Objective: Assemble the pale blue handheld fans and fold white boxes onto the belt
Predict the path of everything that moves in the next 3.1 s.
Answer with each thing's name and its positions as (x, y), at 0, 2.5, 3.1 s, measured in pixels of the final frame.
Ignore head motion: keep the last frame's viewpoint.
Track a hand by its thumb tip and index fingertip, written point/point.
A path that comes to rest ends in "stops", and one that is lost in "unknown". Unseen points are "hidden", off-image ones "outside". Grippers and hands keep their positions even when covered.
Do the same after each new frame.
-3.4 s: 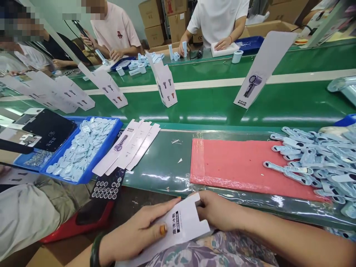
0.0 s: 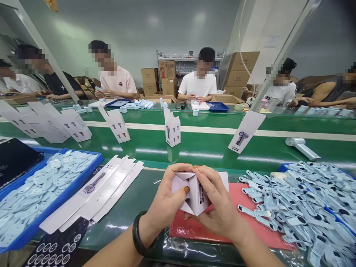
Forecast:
white fan packaging box: (196, 192) (229, 130) (248, 131)
white fan packaging box: (89, 190) (89, 190) (101, 186)
stack of flat white box blanks: (110, 191) (110, 191) (118, 179)
left hand: (189, 187)/(188, 168) (177, 194)/(178, 185) (117, 190)/(124, 179)
right hand: (191, 203)/(197, 173) (214, 145)/(227, 143) (183, 179)/(181, 173)

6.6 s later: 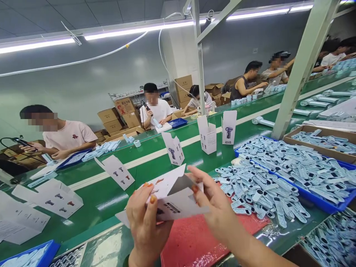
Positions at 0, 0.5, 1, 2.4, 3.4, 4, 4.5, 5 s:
white fan packaging box: (164, 199) (186, 229) (168, 195) (171, 224) (161, 210) (165, 221) (166, 220) (162, 214)
left hand: (170, 206)/(154, 201) outside/(165, 183) (179, 211)/(142, 175) (172, 229)/(130, 223) unknown
right hand: (196, 185)/(191, 167) (186, 187)/(176, 191) (181, 251)/(180, 196) (188, 241)/(183, 239) (173, 218)/(163, 223) (164, 234)/(159, 193) (181, 217)/(171, 204) (167, 243)/(170, 183)

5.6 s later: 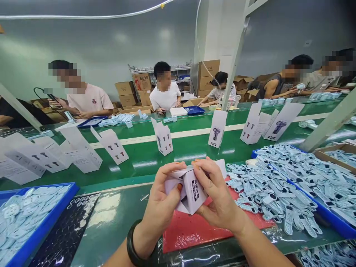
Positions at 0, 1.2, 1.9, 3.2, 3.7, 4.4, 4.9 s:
white fan packaging box: (190, 188) (172, 194) (177, 172) (207, 127) (219, 126) stops
white fan packaging box: (162, 138) (162, 138) (162, 138) (162, 138) (162, 138) (191, 131) (191, 128)
left hand: (181, 186)/(177, 169) (139, 198)/(159, 158) (181, 191)/(148, 160) unknown
right hand: (190, 201)/(195, 168) (204, 223)/(198, 161) (202, 202)/(195, 163) (202, 146)/(208, 140) (174, 198)/(173, 191) stops

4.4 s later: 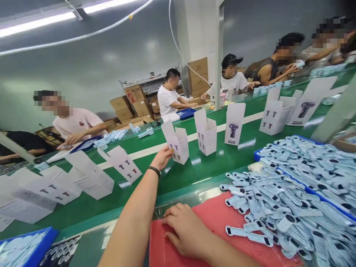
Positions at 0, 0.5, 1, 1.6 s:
white fan packaging box: (177, 144) (178, 140) (194, 139) (196, 139)
white fan packaging box: (123, 165) (123, 165) (123, 165) (134, 156)
left hand: (176, 148)/(176, 146) (182, 147)/(167, 140) (193, 153)/(184, 142) (148, 162)/(122, 164)

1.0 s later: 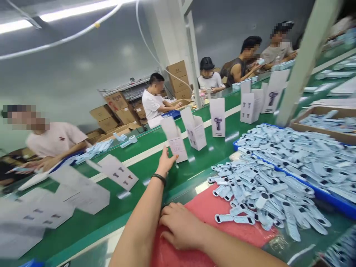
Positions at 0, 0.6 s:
left hand: (178, 155)/(169, 145) (134, 171)/(104, 179)
right hand: (159, 240)/(159, 229) (160, 243)/(155, 236)

